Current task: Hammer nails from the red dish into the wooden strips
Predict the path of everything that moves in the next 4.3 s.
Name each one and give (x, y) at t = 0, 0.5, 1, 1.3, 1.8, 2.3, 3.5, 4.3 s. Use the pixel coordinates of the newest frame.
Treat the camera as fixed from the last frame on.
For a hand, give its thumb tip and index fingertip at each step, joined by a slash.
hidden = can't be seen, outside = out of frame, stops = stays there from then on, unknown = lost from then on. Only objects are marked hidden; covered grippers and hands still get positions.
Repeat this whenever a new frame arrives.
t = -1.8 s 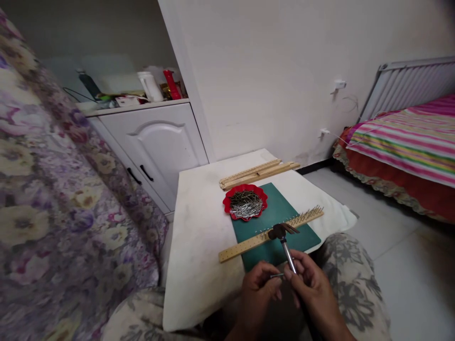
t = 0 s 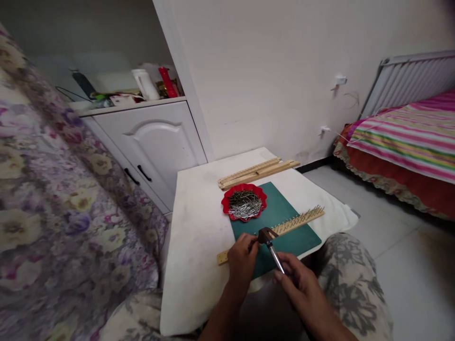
claw hammer: (276, 259) (271, 258) (275, 262) (279, 268) (278, 269) (279, 263) (280, 252) (291, 253)
metal nail: hidden hidden hidden hidden hidden hidden (267, 267) (249, 241)
left hand: (255, 242)/(259, 244) (255, 243)/(258, 246) (243, 239)/(248, 240) (234, 217)/(238, 217) (236, 215)/(237, 216) (235, 215)/(237, 217) (266, 269)/(267, 272) (246, 240)/(249, 243)
right hand: (276, 271)/(271, 258) (273, 271)/(266, 259) (277, 278)/(273, 265) (283, 282)/(276, 271) (284, 283)/(275, 271) (278, 282)/(273, 268) (275, 263)/(277, 250) (287, 262)/(288, 248)

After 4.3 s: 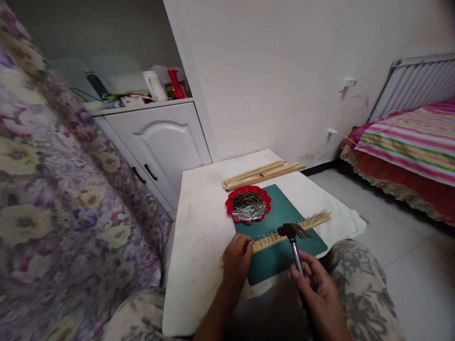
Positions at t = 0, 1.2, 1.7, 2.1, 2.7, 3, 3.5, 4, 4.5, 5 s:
claw hammer: (296, 258) (270, 259) (267, 259) (267, 261) (281, 265) (283, 264) (283, 263) (285, 255) (290, 260) (288, 266)
metal nail: hidden hidden hidden hidden hidden hidden hidden (256, 240) (275, 269) (280, 277)
left hand: (250, 242)/(252, 246) (251, 244)/(255, 245) (251, 247)/(254, 248) (251, 246)/(254, 249) (238, 225)/(242, 224) (239, 214)/(242, 214) (240, 213)/(242, 216) (258, 241)/(257, 243) (272, 265)/(267, 264) (277, 285)/(281, 294)
right hand: (293, 267)/(293, 253) (269, 271)/(265, 258) (268, 273)/(262, 257) (269, 274)/(262, 258) (281, 281)/(278, 266) (284, 282)/(279, 265) (283, 280)/(278, 265) (280, 267)/(281, 252) (284, 273)/(285, 256) (288, 281)/(285, 260)

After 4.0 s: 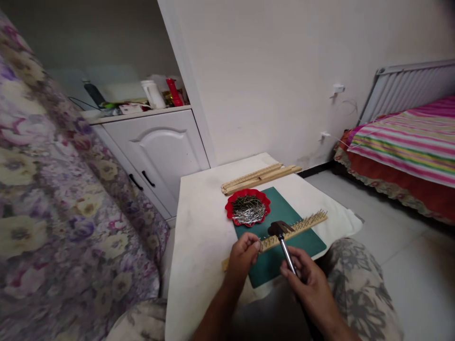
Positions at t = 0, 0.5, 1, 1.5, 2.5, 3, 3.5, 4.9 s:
claw hammer: (287, 255) (291, 259) (290, 265) (295, 262) (289, 263) (273, 266) (277, 264) (285, 262)
metal nail: (257, 242) (278, 269) (283, 277) (254, 249) (258, 247) hidden hidden hidden
left hand: (259, 243)/(259, 245) (274, 265)/(270, 264) (280, 285)/(284, 294) (254, 249)/(254, 250) (257, 249)/(260, 250) (255, 251)/(259, 252) (254, 251)/(257, 252) (238, 218)/(240, 220)
right hand: (282, 267)/(283, 252) (286, 272)/(287, 256) (291, 281)/(287, 260) (295, 275)/(291, 258) (289, 278)/(285, 261) (277, 283)/(269, 265) (278, 284)/(272, 267) (287, 281)/(281, 265)

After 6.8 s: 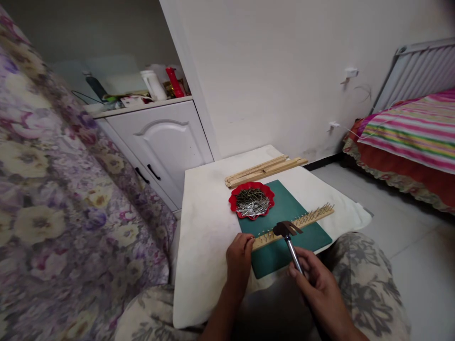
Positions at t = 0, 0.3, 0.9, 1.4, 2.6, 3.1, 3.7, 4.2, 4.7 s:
claw hammer: (294, 255) (292, 253) (268, 255) (267, 256) hidden hidden (289, 274) (295, 275) (296, 276)
wooden strip studded with nails: (281, 234) (281, 234) (281, 234) (281, 234) (281, 234) (281, 234) (281, 234) (288, 226) (289, 226)
metal nail: hidden hidden hidden hidden hidden hidden (245, 224) (260, 233) (261, 233)
left hand: (252, 239)/(256, 241) (253, 239)/(257, 241) (252, 241)/(256, 244) (251, 240)/(255, 244) (246, 206)/(249, 203) (248, 198)/(250, 199) (242, 224)/(242, 224) (256, 236)/(262, 238) (257, 237)/(263, 239)
right hand: (290, 264)/(289, 250) (289, 265)/(288, 251) (270, 270)/(262, 253) (271, 271)/(261, 254) unknown

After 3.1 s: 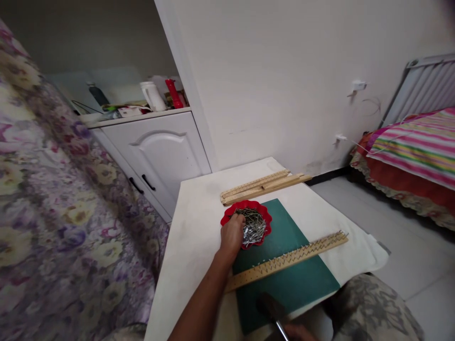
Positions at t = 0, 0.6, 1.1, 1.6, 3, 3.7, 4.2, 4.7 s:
claw hammer: hidden (286, 339) outside outside (275, 310) (282, 334) (283, 328) (282, 328)
metal nail: hidden (235, 261) (252, 274) (253, 274) hidden hidden hidden hidden
left hand: (243, 223)/(246, 224) (231, 262)/(232, 260) (248, 279)/(255, 280) (248, 280)/(255, 282) (256, 279)/(259, 285) (249, 281)/(253, 283) (236, 239)/(238, 241) (235, 237)/(237, 240)

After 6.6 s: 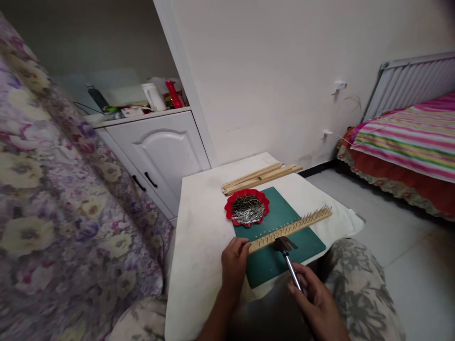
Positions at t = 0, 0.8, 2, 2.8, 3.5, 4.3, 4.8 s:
claw hammer: (291, 269) (281, 266) (275, 277) (276, 276) (275, 275) (285, 258) (291, 266)
metal nail: hidden hidden hidden hidden hidden (263, 292) (280, 286)
left hand: (247, 243)/(251, 246) (250, 241)/(253, 243) (245, 243)/(249, 241) (247, 218)/(248, 221) (246, 219)/(248, 221) (265, 259)/(265, 263) (278, 293)/(279, 285)
right hand: (289, 283)/(288, 268) (281, 280)/(277, 265) (275, 295)/(269, 282) (278, 296)/(273, 284) (275, 294)/(272, 286) (279, 272)/(281, 256) (284, 279)/(287, 263)

